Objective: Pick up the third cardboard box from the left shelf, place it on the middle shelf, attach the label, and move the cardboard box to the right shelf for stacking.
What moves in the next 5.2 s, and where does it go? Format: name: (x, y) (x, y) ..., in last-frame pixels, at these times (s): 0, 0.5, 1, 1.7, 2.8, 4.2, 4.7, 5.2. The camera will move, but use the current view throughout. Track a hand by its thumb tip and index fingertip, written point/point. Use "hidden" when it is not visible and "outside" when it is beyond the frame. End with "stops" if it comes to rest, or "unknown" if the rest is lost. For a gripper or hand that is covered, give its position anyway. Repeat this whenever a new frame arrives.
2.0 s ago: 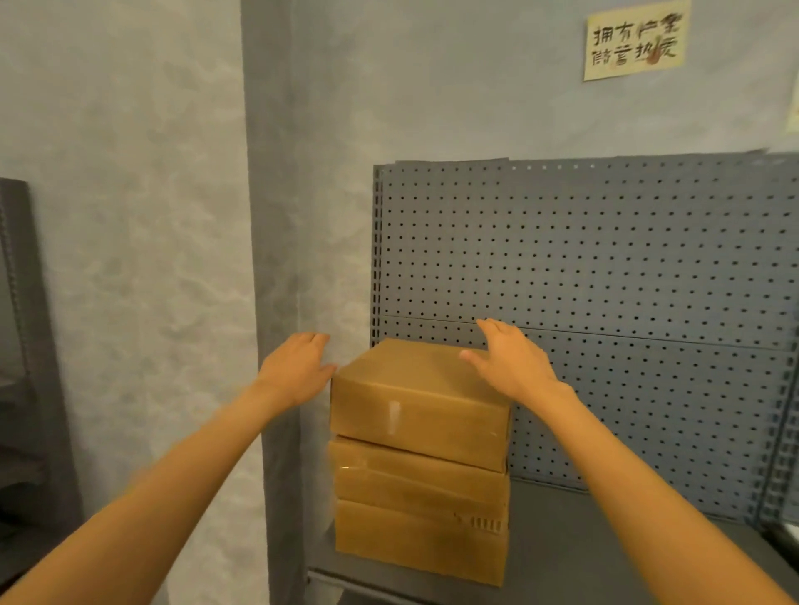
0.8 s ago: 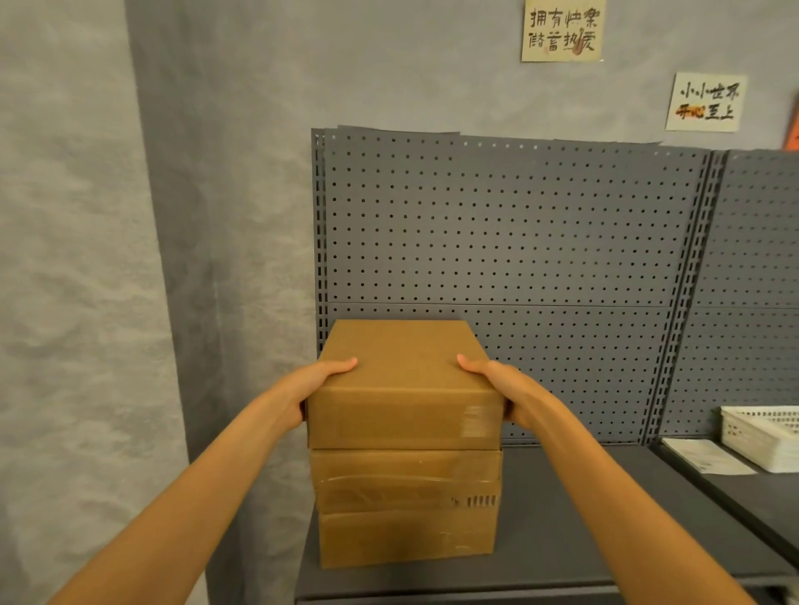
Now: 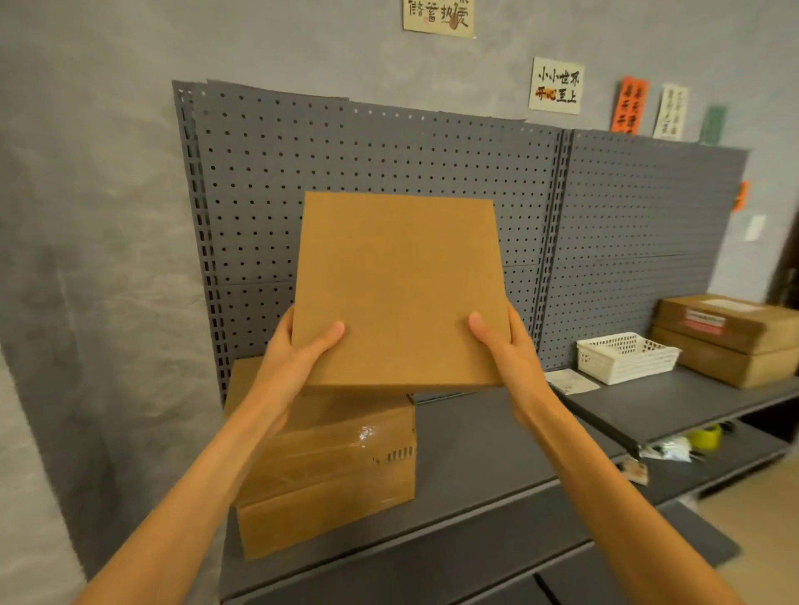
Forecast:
plain brown cardboard box: (399, 292) (574, 309) (713, 339) (577, 382) (530, 395) (537, 395) stops
white printed shipping label: (571, 382) (571, 382) (571, 382) (571, 382) (571, 382) (571, 382) (566, 372) (573, 345)
left hand: (343, 321)/(313, 300) (507, 332)/(467, 312) (649, 358)/(592, 342) (528, 380)/(500, 394) (490, 388)/(469, 409) (537, 363)/(523, 357) (538, 363)/(524, 356) (538, 359)/(528, 352)
right hand: (472, 314)/(489, 290) (650, 338)/(661, 315) (783, 359)/(778, 343) (621, 381)/(615, 377) (556, 379)/(551, 390) (580, 379)/(588, 382) (584, 372)/(586, 378) (590, 344)/(590, 354)

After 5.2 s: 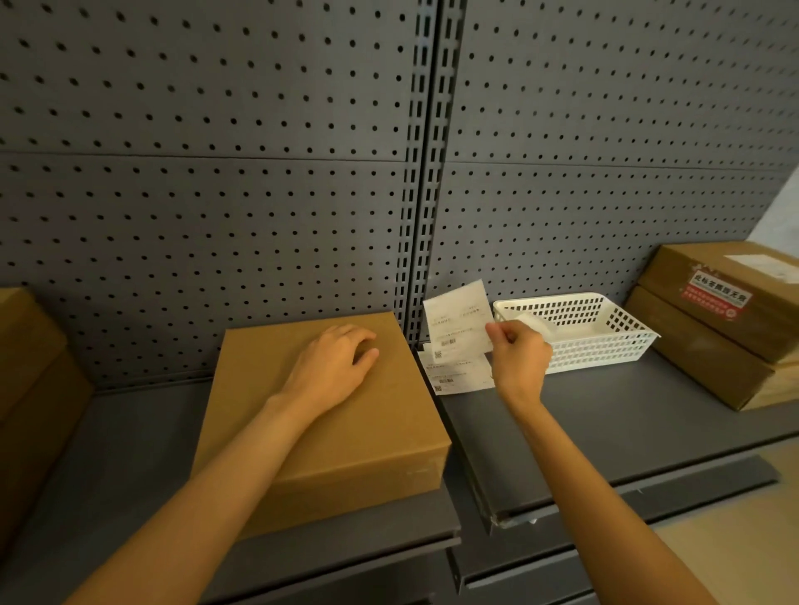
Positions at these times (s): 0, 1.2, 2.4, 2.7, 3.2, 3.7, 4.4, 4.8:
white printed shipping label: (458, 322) (415, 300) (380, 319) (383, 323) (436, 318) (478, 318) (517, 328) (520, 339)
glossy label backing paper: hidden hidden hidden hidden (396, 325) (410, 330) (415, 334) (414, 335)
left hand: (377, 344)/(376, 326) (379, 340)/(383, 337) (382, 347)/(384, 348) (380, 346)/(384, 349) (367, 340)/(369, 348) (364, 343)/(367, 349) (363, 346)/(361, 350) (363, 347)/(359, 352)
right hand: (492, 323)/(487, 340) (451, 306)/(446, 313) (385, 344)/(379, 336) (398, 335)/(391, 336) (467, 307)/(459, 312) (525, 313)/(515, 315) (571, 324)/(557, 326) (578, 337)/(565, 339)

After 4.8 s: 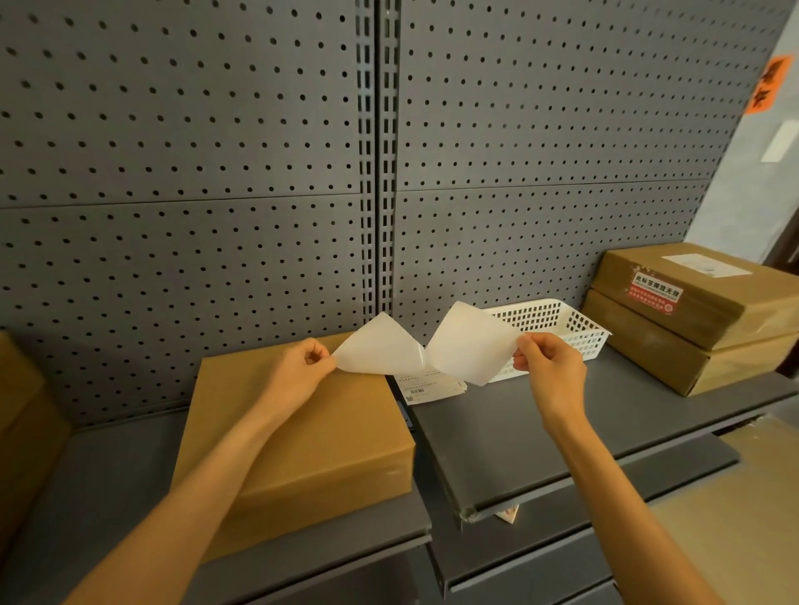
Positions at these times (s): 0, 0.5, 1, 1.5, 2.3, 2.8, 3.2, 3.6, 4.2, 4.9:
white printed shipping label: (472, 343) (502, 345) (510, 363) (560, 375) (564, 344) (464, 322) (429, 309) (388, 306) (288, 351) (294, 375)
glossy label backing paper: (380, 348) (373, 346) (430, 306) (529, 314) (510, 345) hidden hidden hidden hidden hidden
left hand: (332, 363)/(328, 368) (333, 365)/(329, 368) (412, 321)/(410, 324) (497, 304)/(499, 307) (490, 301)/(484, 307) (457, 288)/(457, 313) (396, 321)/(400, 325) (351, 312)/(358, 317) (264, 379)/(248, 366) (267, 403)/(257, 391)
right hand: (525, 338)/(514, 340) (533, 349)/(522, 353) (553, 366)/(543, 378) (597, 368)/(586, 379) (595, 341)/(584, 351) (475, 320)/(470, 333) (416, 346)/(406, 336) (418, 319)/(426, 306) (322, 362)/(326, 373) (326, 382)/(331, 392)

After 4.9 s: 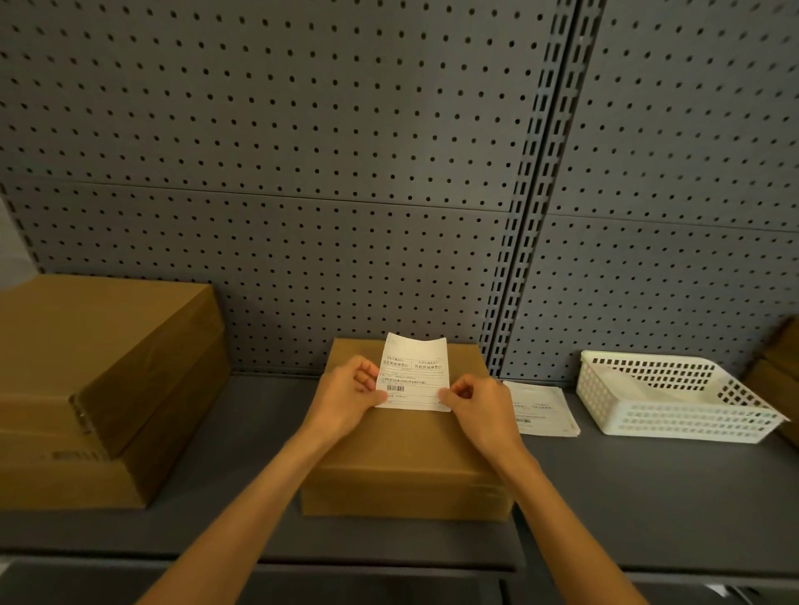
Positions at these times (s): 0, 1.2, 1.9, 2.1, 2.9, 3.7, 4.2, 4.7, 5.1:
left hand: (386, 392)/(380, 379) (395, 397)/(379, 379) (394, 395)/(381, 378) (395, 396)/(381, 377) (394, 395)/(371, 372) (392, 408)/(399, 377) (394, 410)/(399, 377) (393, 411)/(399, 377) (409, 390)/(412, 362)
right hand: (440, 387)/(444, 398) (426, 394)/(450, 400) (438, 385)/(447, 404) (436, 387)/(448, 404) (435, 390)/(449, 401) (436, 421)/(430, 385) (419, 397)/(421, 362) (439, 375)/(442, 352) (437, 376)/(441, 351)

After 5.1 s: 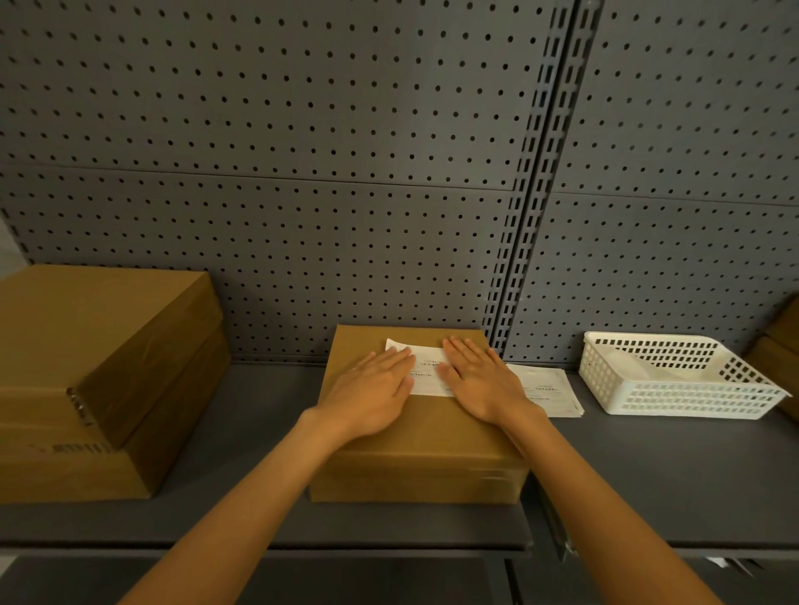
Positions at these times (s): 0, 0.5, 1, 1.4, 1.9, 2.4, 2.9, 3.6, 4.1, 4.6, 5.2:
left hand: (413, 375)/(415, 347) (386, 362)/(388, 337) (386, 362)/(388, 336) (387, 362)/(389, 337) (394, 376)/(398, 342) (391, 394)/(397, 360) (390, 393)/(395, 359) (385, 391)/(398, 360) (375, 374)/(382, 346) (398, 364)/(401, 339) (346, 367)/(313, 350)
right hand: (440, 361)/(444, 336) (440, 362)/(443, 336) (403, 357)/(400, 330) (455, 362)/(452, 337) (454, 363)/(451, 338) (451, 366)/(445, 340) (455, 406)/(444, 374) (448, 410)/(440, 377) (442, 385)/(434, 362) (434, 367)/(430, 343) (484, 372)/(498, 355)

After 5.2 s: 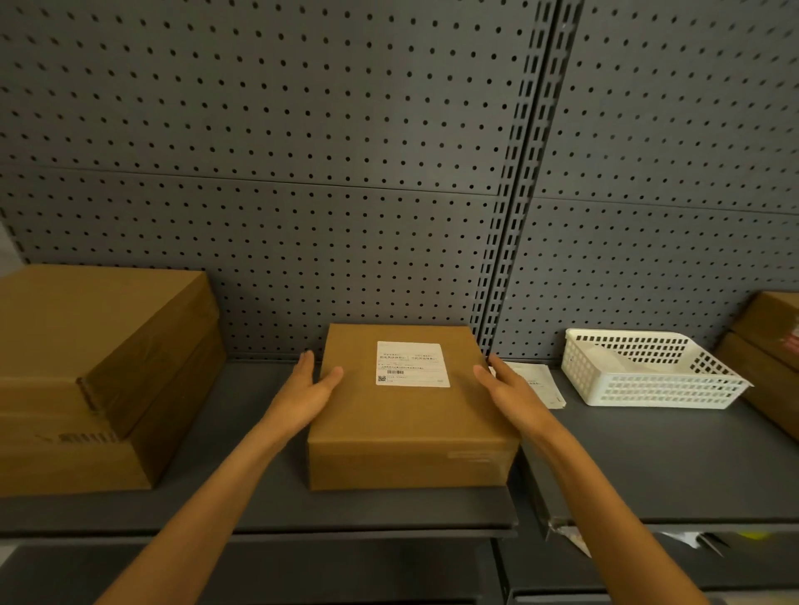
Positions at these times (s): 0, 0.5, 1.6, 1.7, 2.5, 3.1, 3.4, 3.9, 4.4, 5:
plain brown cardboard box: (411, 405) (408, 409) outside outside outside outside outside outside outside outside
white printed shipping label: (412, 364) (412, 366) outside outside hidden outside outside outside outside outside
left hand: (341, 361)/(310, 345) (345, 390)/(350, 400) outside/(770, 382) outside outside outside outside outside outside outside
right hand: (473, 364)/(486, 349) (480, 402)/(475, 405) outside outside unknown

